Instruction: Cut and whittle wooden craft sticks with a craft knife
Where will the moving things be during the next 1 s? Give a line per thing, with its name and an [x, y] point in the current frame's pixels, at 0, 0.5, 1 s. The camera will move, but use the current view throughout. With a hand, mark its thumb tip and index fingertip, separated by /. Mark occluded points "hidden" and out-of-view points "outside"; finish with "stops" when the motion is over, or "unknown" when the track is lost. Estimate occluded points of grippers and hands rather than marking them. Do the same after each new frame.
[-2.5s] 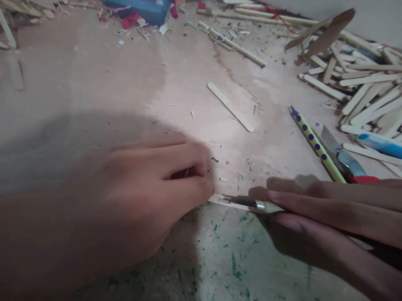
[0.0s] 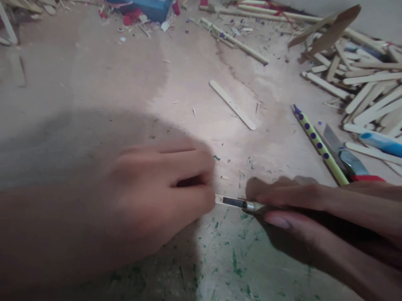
craft knife with pale wooden handle: [258, 207] [270, 206] [275, 213]
left hand: [195, 180]/[196, 210] [214, 251]/[204, 261] [214, 186]/[224, 187]
right hand: [261, 230]/[250, 200] [257, 233]/[254, 199] [281, 232]/[272, 200]

